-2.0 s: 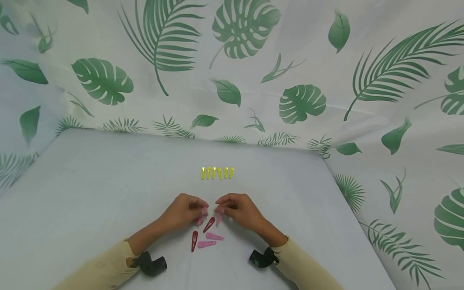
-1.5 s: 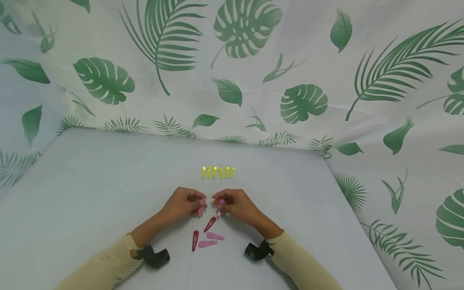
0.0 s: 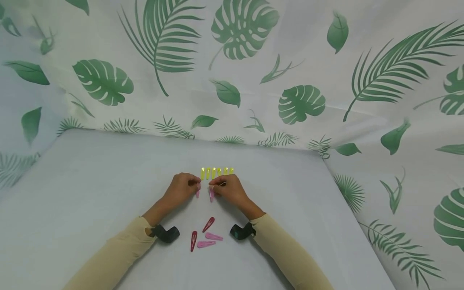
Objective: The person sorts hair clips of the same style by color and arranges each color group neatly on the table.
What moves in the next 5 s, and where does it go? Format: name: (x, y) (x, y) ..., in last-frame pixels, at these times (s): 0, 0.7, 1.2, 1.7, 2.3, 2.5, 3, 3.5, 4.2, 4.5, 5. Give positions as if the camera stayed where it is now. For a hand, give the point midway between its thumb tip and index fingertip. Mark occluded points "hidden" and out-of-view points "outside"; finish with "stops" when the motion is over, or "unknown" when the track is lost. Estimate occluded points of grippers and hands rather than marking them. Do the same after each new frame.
pink hair clip: (213, 237) (213, 237) (213, 237) (213, 237) (213, 237) (212, 236) (211, 237) (214, 232) (217, 216) (217, 200) (215, 190)
right hand: (218, 186) (215, 184) (220, 183) (224, 203) (221, 228) (219, 233) (218, 234) (219, 232) (225, 210) (224, 197) (223, 187)

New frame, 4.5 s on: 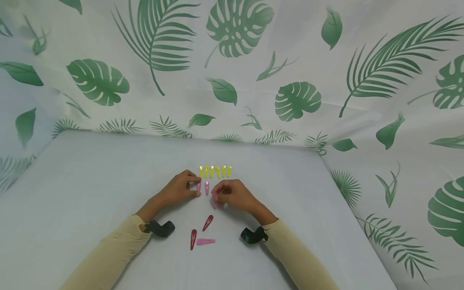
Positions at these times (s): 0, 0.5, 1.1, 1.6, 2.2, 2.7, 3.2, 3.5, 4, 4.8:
pink hair clip: (215, 198) (214, 189) stops
pink hair clip: (205, 242) (205, 242) (205, 242) (205, 242) (205, 242) (205, 242) (205, 242) (204, 241) (203, 242) (207, 232)
right hand: (223, 195) (221, 185) (222, 183) (223, 180) (214, 192) (215, 208) (216, 229) (214, 238) (210, 241) (212, 234)

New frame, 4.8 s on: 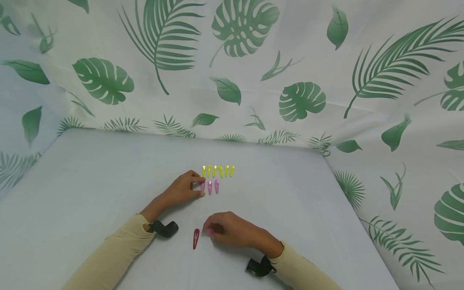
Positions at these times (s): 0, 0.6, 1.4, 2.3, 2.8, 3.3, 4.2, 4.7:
pink hair clip: (210, 232) (218, 217) (227, 193) (225, 187) stops
left hand: (213, 187) (213, 186) (214, 187) (213, 186) (213, 186) (213, 185) (208, 229) (209, 237)
right hand: (215, 234) (223, 218) (234, 189) (232, 184) (235, 183) (227, 203) (220, 221) (221, 217)

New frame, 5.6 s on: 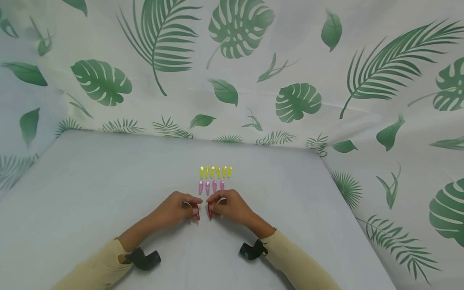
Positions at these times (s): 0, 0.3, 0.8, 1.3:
dark red hair clip: (197, 213) (197, 201) (198, 202) (199, 205)
left hand: (208, 207) (207, 197) (208, 197) (210, 199)

